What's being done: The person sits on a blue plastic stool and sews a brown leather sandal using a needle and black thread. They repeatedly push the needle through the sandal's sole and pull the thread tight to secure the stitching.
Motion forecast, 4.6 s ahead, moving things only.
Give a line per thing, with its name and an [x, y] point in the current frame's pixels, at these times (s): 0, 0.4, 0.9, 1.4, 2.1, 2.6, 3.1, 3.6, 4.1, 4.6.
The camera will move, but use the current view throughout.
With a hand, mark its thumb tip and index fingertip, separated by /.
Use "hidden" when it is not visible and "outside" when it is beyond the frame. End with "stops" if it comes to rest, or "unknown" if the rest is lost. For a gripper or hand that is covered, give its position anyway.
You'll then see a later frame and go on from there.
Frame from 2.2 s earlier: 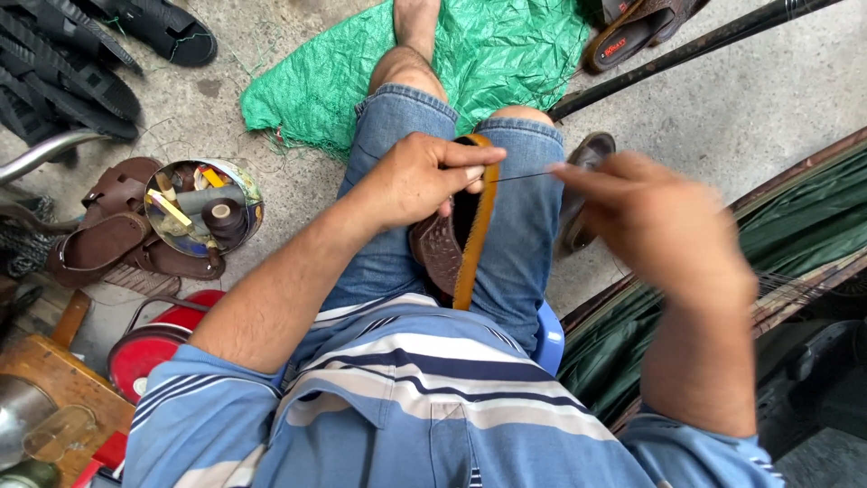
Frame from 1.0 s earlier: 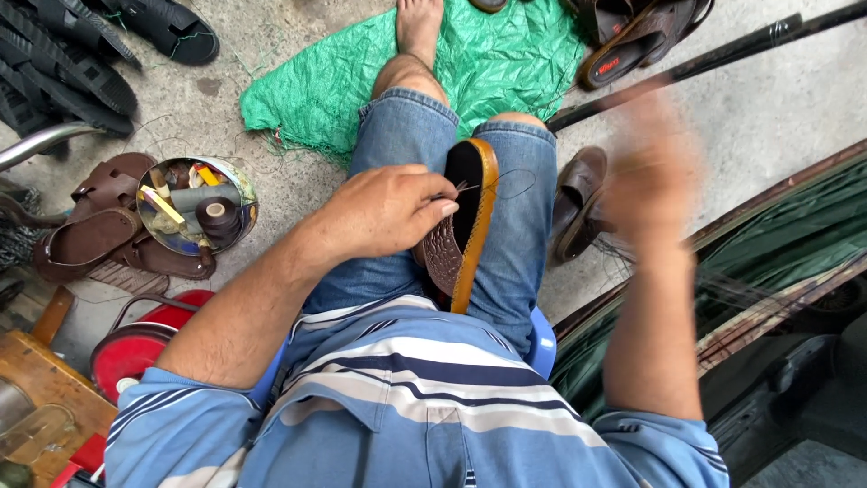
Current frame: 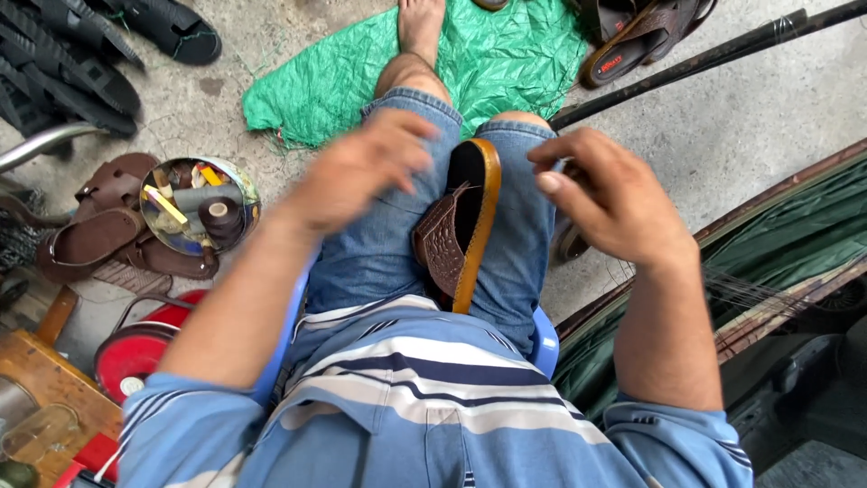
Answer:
brown leather sandal with tan sole: [458, 230] [467, 249] [460, 229] [472, 234] [468, 231] stops
sewing awl needle with brass handle: [566, 168] [554, 207] [509, 179] [500, 174] [498, 180] [500, 177] [559, 193] [542, 202] [768, 112] [539, 184]
black stitching thread: [467, 187] [467, 183] [467, 179] [472, 186] [479, 197] [476, 183] [527, 178] [463, 191] [470, 185] [470, 185]
left hand: [422, 162]/[428, 169] [480, 209]/[487, 190] [423, 168]/[420, 140] [490, 196]/[484, 190] [467, 206]/[465, 200] [460, 169]/[474, 143] [475, 169]/[502, 148] [450, 210]/[469, 140] [450, 198]/[457, 186] [445, 159]/[463, 162]
right hand: [531, 185]/[529, 159] [516, 212]/[508, 192] [542, 192]/[505, 175] [525, 193]/[504, 171] [517, 195]/[504, 182] [514, 195]/[504, 180] [567, 204]/[554, 161] [498, 202]/[485, 191] [764, 79]/[780, 54] [509, 181]/[509, 171]

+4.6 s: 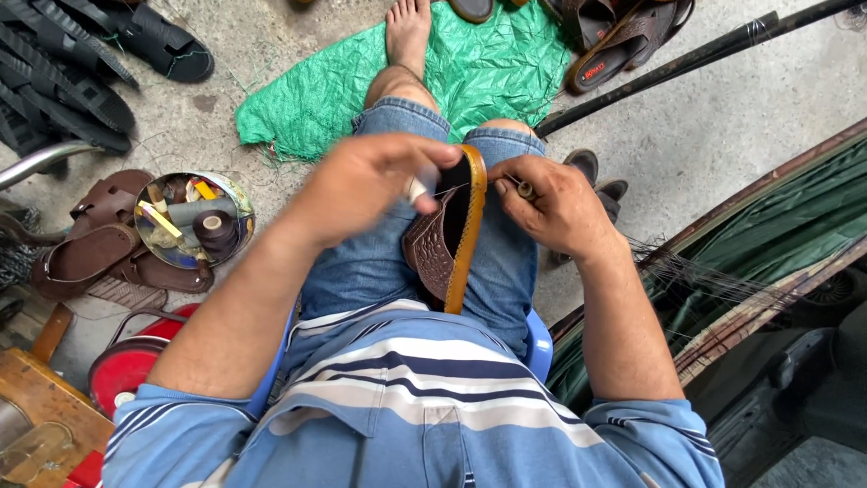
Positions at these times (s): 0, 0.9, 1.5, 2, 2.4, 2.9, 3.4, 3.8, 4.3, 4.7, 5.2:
brown leather sandal with tan sole: [448, 233] [448, 233] [457, 227] [450, 224] [446, 212] [451, 222] [445, 228] [441, 228] [448, 232] [446, 231] [462, 241]
sewing awl needle with brass handle: [522, 187] [508, 183] [482, 173] [473, 169] [478, 171] [508, 167] [540, 185] [498, 177] [524, 184] [523, 178] [522, 205]
black stitching thread: [454, 188] [400, 184] [417, 181] [437, 178] [457, 176] [495, 170] [452, 186] [449, 184] [459, 188] [486, 178] hidden
left hand: [427, 163]/[445, 167] [229, 119]/[219, 124] [469, 197]/[467, 188] [464, 190]/[469, 180] [444, 178]/[449, 181] [465, 169]/[486, 150] [455, 193]/[483, 149] [438, 172]/[444, 134] [439, 199]/[449, 200] [456, 197]/[456, 169] [473, 219]/[464, 156]
right hand: [492, 185]/[493, 176] [539, 198]/[512, 178] [514, 186]/[483, 170] [496, 179]/[483, 167] [498, 183]/[484, 170] [548, 201]/[516, 173] [501, 190]/[502, 184] [464, 178]/[469, 160] [495, 181]/[496, 159] [487, 175]/[488, 171] [492, 191]/[491, 184]

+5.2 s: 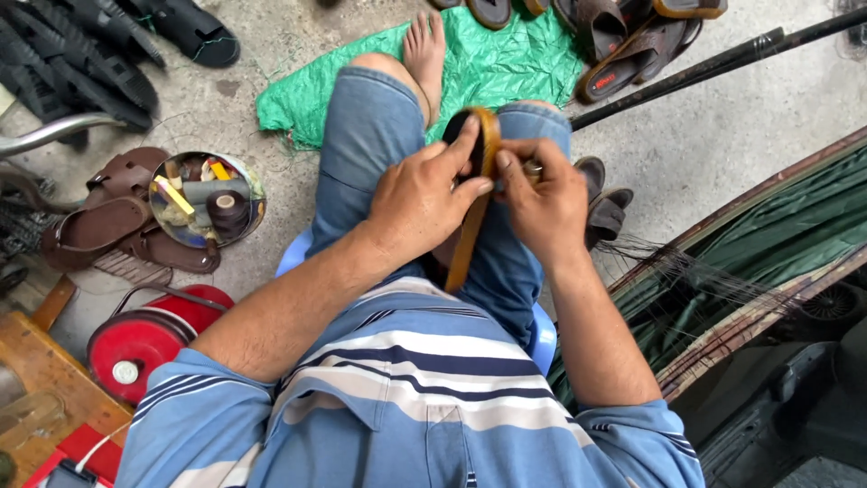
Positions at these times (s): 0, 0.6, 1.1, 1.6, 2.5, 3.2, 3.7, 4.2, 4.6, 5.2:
brown leather sandal with tan sole: [470, 206] [473, 185] [476, 186] [454, 200] [476, 170] [484, 181] [475, 193] [465, 188] [459, 185] [456, 193]
sewing awl needle with brass handle: [531, 169] [523, 228] [557, 240] [496, 205] [503, 188] [499, 190] [542, 209] [529, 210] [527, 195] [532, 206]
black stitching thread: hidden hidden hidden [417, 187] [374, 183] [484, 190] [518, 178] [458, 192] [459, 190] [486, 194]
left hand: [482, 184]/[475, 121] [479, 230]/[484, 191] [468, 218]/[472, 204] [383, 181]/[375, 168] [492, 194]/[494, 187] [484, 190]/[497, 173] [481, 181]/[509, 166] [445, 215]/[461, 158] [443, 198]/[451, 154] [429, 232]/[446, 241]
right hand: [502, 155]/[501, 149] [498, 218]/[499, 216] [519, 238]/[523, 228] [523, 227]/[500, 202] [528, 203]/[507, 185] [515, 207]/[502, 189] [546, 222]/[540, 185] [507, 214]/[506, 215] [506, 194]/[500, 192] [504, 196]/[501, 188]

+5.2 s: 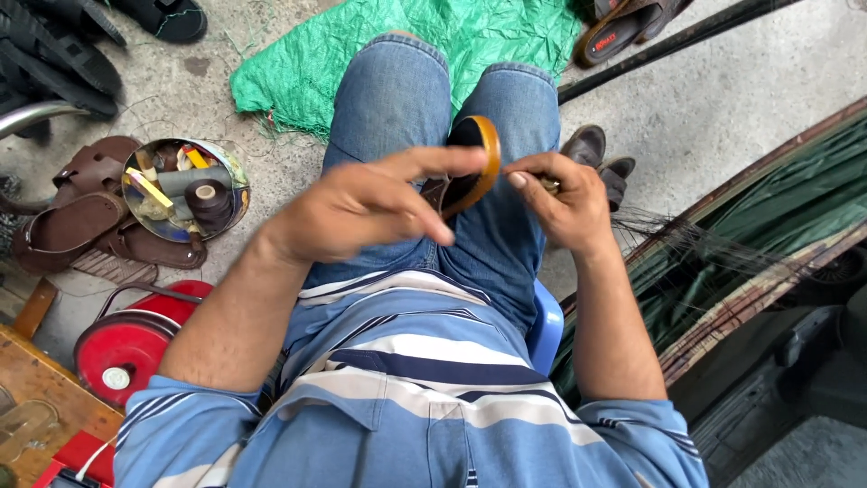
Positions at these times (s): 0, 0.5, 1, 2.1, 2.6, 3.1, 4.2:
brown leather sandal with tan sole: [467, 171] [475, 155] [457, 167] [478, 147] [492, 159] [479, 168] [476, 155]
sewing awl needle with brass handle: [546, 183] [554, 186] [500, 164] [501, 160] [508, 162] [531, 168] [496, 159]
black stitching thread: [499, 171] [501, 179] [394, 144] [357, 142] [489, 164] [473, 157] [359, 142]
left hand: [439, 216]/[458, 226] [482, 192]/[486, 150] [324, 107]/[312, 128] [472, 174]/[475, 167] [480, 164]/[496, 139] [464, 172]/[467, 134] [460, 163]/[444, 142]
right hand: [516, 173]/[512, 165] [509, 185]/[513, 180] [532, 182]/[502, 162] [520, 176]/[509, 166] [522, 184]/[512, 167] [551, 186]/[534, 166] [514, 167]/[505, 165]

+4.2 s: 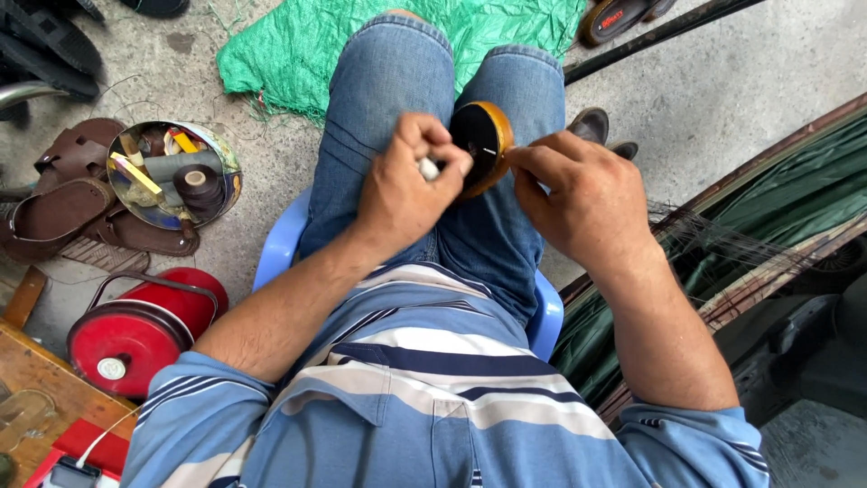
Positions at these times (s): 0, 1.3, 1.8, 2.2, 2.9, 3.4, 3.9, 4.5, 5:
brown leather sandal with tan sole: [480, 149] [480, 158] [473, 162] [470, 162] [468, 164] [478, 159] [459, 171] [472, 139] [482, 129]
sewing awl needle with brass handle: [501, 155] [560, 171] [577, 187] [551, 200] [541, 178] [560, 164] [536, 148] [501, 150] [513, 146]
black stitching thread: [355, 136] [502, 167] [517, 205] [463, 172] [465, 163] [507, 161] [384, 166] [350, 144] [364, 145]
left hand: [463, 157]/[446, 136] [474, 190]/[482, 149] [462, 190]/[469, 141] [443, 198]/[453, 139] [444, 189]/[459, 189] [469, 167]/[489, 146] [265, 72]/[254, 71] [487, 176]/[476, 162] [505, 167]/[501, 156]
right hand: [520, 162]/[511, 160] [515, 169]/[519, 160] [538, 170]/[543, 169] [509, 199]/[497, 194] [517, 172]/[521, 132] [521, 167]/[522, 163] [555, 179]/[534, 141] [544, 164]/[500, 150] [543, 156]/[518, 143]

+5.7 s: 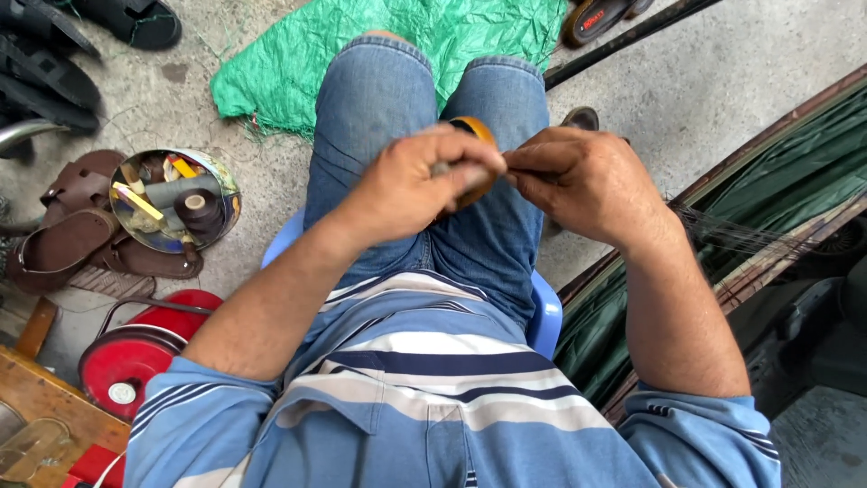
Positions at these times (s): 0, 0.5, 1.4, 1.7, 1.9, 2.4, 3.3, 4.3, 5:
brown leather sandal with tan sole: [470, 160] [467, 171] [444, 179] [452, 180] [453, 205] [442, 187] [455, 167] [463, 135] [463, 129]
sewing awl needle with brass handle: [509, 171] [580, 144] [746, 120] [526, 168] [550, 163] [518, 191] [542, 193] [499, 170] [504, 163]
black stitching thread: [479, 167] [531, 153] [518, 150] [453, 182] [480, 177] [471, 181] [458, 186] [459, 148] [370, 161]
left hand: [483, 173]/[500, 156] [487, 159]/[508, 137] [428, 158]/[433, 159] [430, 209]/[445, 209] [405, 252]/[411, 235] [460, 194]/[447, 176] [476, 211]/[467, 156] [481, 183]/[482, 172] [493, 173]/[500, 166]
right hand: [506, 177]/[497, 159] [619, 179]/[593, 144] [782, 61]/[762, 81] [502, 167]/[510, 130] [508, 173]/[505, 164] [478, 190]/[476, 186] [495, 201]/[503, 201] [533, 188]/[509, 172] [532, 178]/[510, 164]

